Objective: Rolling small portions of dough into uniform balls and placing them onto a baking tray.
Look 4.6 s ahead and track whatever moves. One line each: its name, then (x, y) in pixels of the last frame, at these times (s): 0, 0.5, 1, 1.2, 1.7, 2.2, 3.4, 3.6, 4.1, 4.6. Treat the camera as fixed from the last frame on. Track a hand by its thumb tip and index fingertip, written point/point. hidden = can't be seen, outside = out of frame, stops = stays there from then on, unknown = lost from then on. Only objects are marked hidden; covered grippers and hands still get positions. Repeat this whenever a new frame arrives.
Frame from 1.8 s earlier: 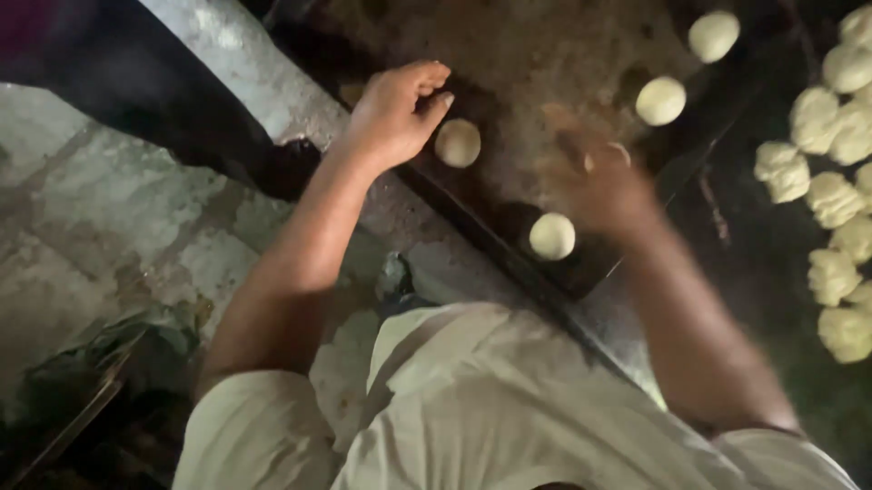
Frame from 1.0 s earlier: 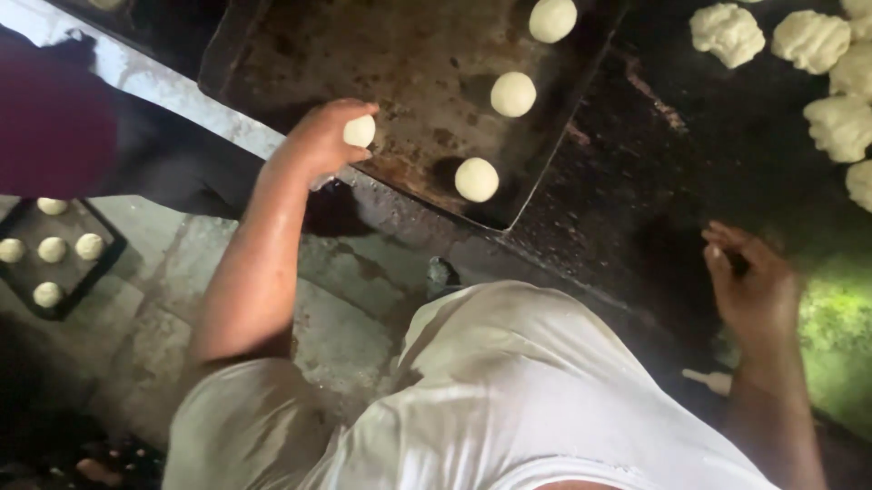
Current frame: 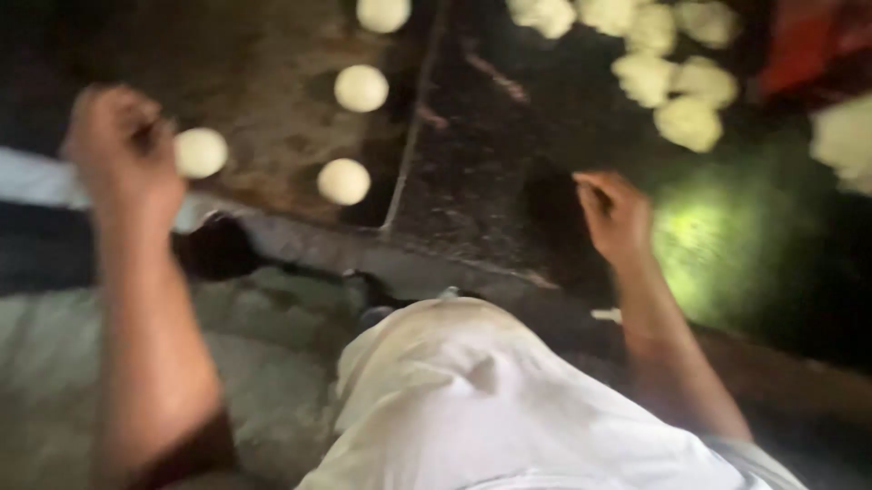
dough ball: (643, 78) (621, 65) (577, 167) (635, 141) (557, 171) (560, 157) (502, 201) (507, 207) (447, 90) (391, 6)
left hand: (162, 130)/(144, 117) (186, 139)/(185, 136) (182, 132)/(183, 132) (180, 130)/(180, 133) (161, 151)/(164, 157) (139, 154)/(142, 154) (258, 172)/(256, 168) (327, 233)/(323, 227) (384, 131)/outside (329, 172)/outside
right hand: (585, 188)/(581, 175) (614, 69)/(623, 53) (569, 179)/(570, 154) (667, 99)/(658, 113) (638, 141)/(658, 177) (553, 84)/(565, 54) (497, 186)/(491, 151) (508, 200)/(505, 196) (417, 294)/(414, 238) (397, 19)/outside

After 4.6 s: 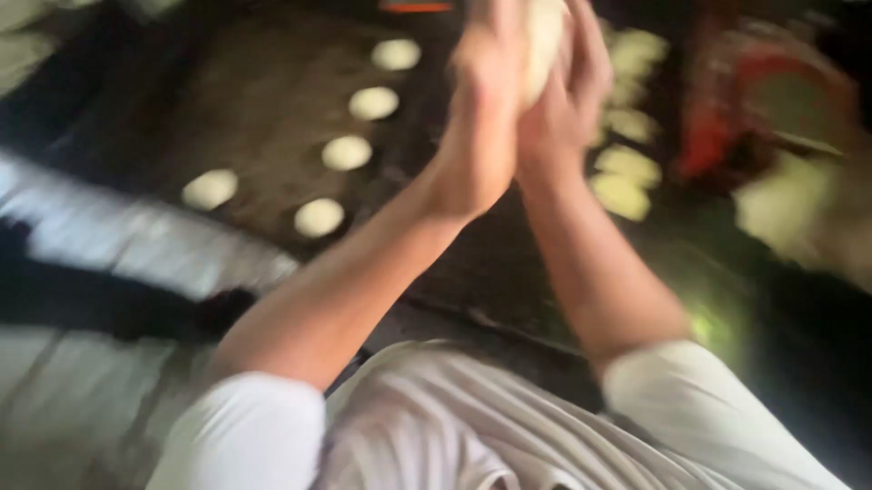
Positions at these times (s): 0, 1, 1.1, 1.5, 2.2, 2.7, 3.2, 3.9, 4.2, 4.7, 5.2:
dough ball: (542, 41) (630, 119) (587, 133) (551, 34) (353, 97) (181, 20) (292, 135) (331, 131) (362, 137) (348, 131) (340, 127)
left hand: (506, 93)/outside outside (503, 9)/outside (470, 75)/outside (228, 18)/outside (78, 4)/outside (267, 114)/(261, 102) (330, 117)/(330, 94) (365, 124)/(349, 95) (349, 123)/(336, 106) (357, 139)/(325, 104)
right hand: (550, 41)/outside (622, 106)/(621, 72) (537, 199)/(565, 128) (492, 131)/(502, 88) (265, 146)/(291, 70) (132, 60)/outside (448, 159)/(455, 131) (591, 280)/(592, 278) (597, 287)/(602, 272) (586, 279)/(590, 267) (592, 268)/(599, 255)

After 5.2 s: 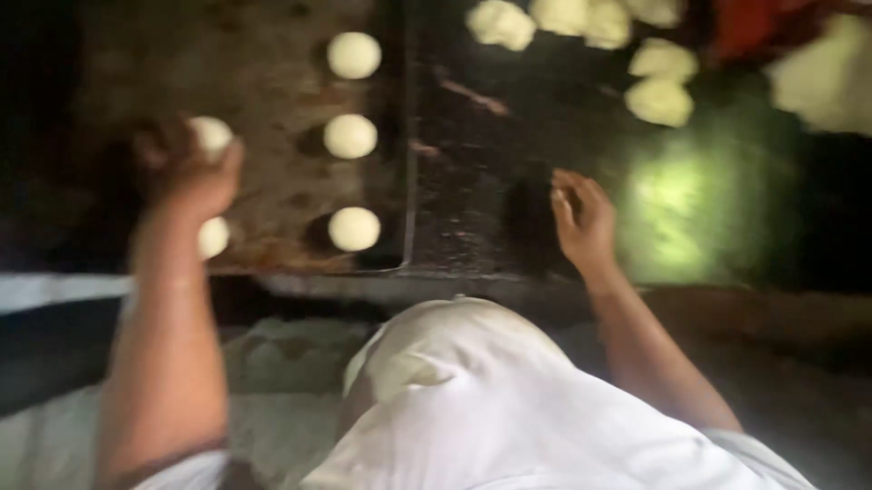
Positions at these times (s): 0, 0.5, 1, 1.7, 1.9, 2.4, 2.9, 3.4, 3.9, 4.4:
dough ball: (658, 102) (625, 95) (606, 162) (619, 151) (581, 148) (594, 153) (659, 11) (549, 72) (344, 186) outside
left hand: (239, 146)/(173, 113) (225, 161)/(210, 127) (237, 154)/(236, 142) (289, 136)/(290, 129) (285, 135)/(283, 135) (377, 155)/(374, 137) outside (479, 6)/outside outside (26, 110)/outside
right hand: (559, 191)/(561, 174) (612, 106)/(628, 82) (605, 174)/(605, 162) (671, 30)/(659, 25) (613, 48)/(639, 14) (589, 162)/(601, 131) outside (584, 74)/outside (405, 153)/(412, 65) (112, 255)/(65, 111)

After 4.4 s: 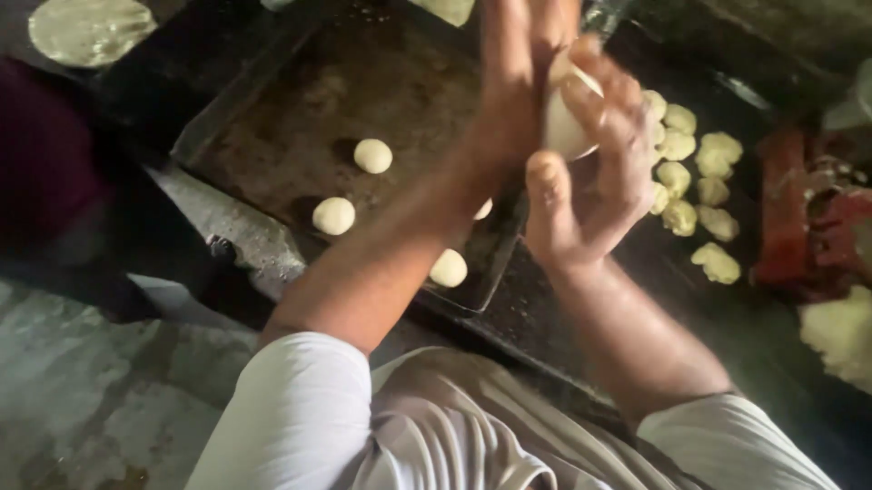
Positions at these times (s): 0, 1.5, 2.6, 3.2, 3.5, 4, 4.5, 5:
dough ball: (570, 109) (438, 35) (418, 108) (411, 82) stops
dough ball: (618, 161) (618, 161) (618, 161) (691, 229) (616, 256) (621, 261) (601, 268) (584, 252)
left hand: (542, 41)/outside outside (466, 115)/(465, 67) (467, 166)/(473, 141) (483, 175)/(486, 161) (476, 188)/(479, 175) (473, 180)/(475, 165) (530, 200)/(529, 190)
right hand: (565, 115)/(599, 49) (449, 42)/(462, 19) (613, 211)/(623, 191) (675, 243)/(671, 224) (625, 253)/(611, 257) (606, 273)/(618, 251) (615, 226)/(623, 208) (581, 267)/(590, 239)

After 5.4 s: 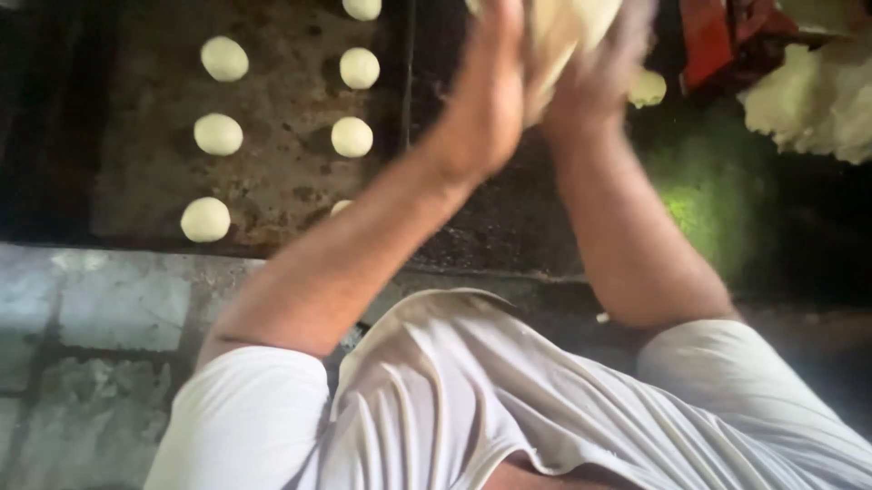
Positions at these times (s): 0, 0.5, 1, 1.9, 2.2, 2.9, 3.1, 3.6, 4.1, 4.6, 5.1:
dough ball: (561, 41) (552, 34) (724, 31) (575, 151) (313, 165) outside outside outside outside (175, 22) outside
left hand: (528, 20)/outside outside outside (457, 31)/outside (237, 71)/outside outside outside outside outside outside outside
right hand: (534, 41)/(539, 2) (551, 101)/(580, 21) (684, 55)/(758, 1) (545, 130)/(558, 53) (308, 187)/(312, 72) outside (222, 6)/outside outside outside (231, 29)/(198, 7) outside

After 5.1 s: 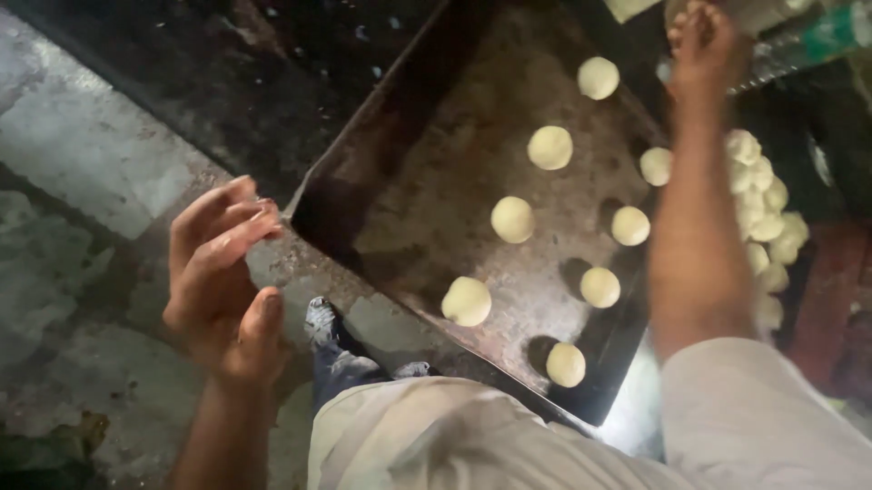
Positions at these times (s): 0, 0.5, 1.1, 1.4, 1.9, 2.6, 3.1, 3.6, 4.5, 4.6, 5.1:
dough ball: hidden hidden (699, 311) (641, 324) (625, 407) (598, 388) (604, 360) (723, 319) (736, 363) (752, 367) (741, 370)
left hand: (273, 289)/(262, 224) (425, 256)/(427, 192) (650, 311)/(615, 267) (697, 346)/(658, 288) (764, 422)/(713, 374) (758, 412)/(722, 376) (731, 418)/(733, 408) outside outside outside outside
right hand: (659, 37)/(674, 14) (760, 234)/(809, 234) (735, 320)/(762, 313) (743, 338)/(708, 334) (681, 444)/(680, 423) (689, 396)/(689, 365) (674, 403)/(697, 393) (860, 464)/outside outside outside outside

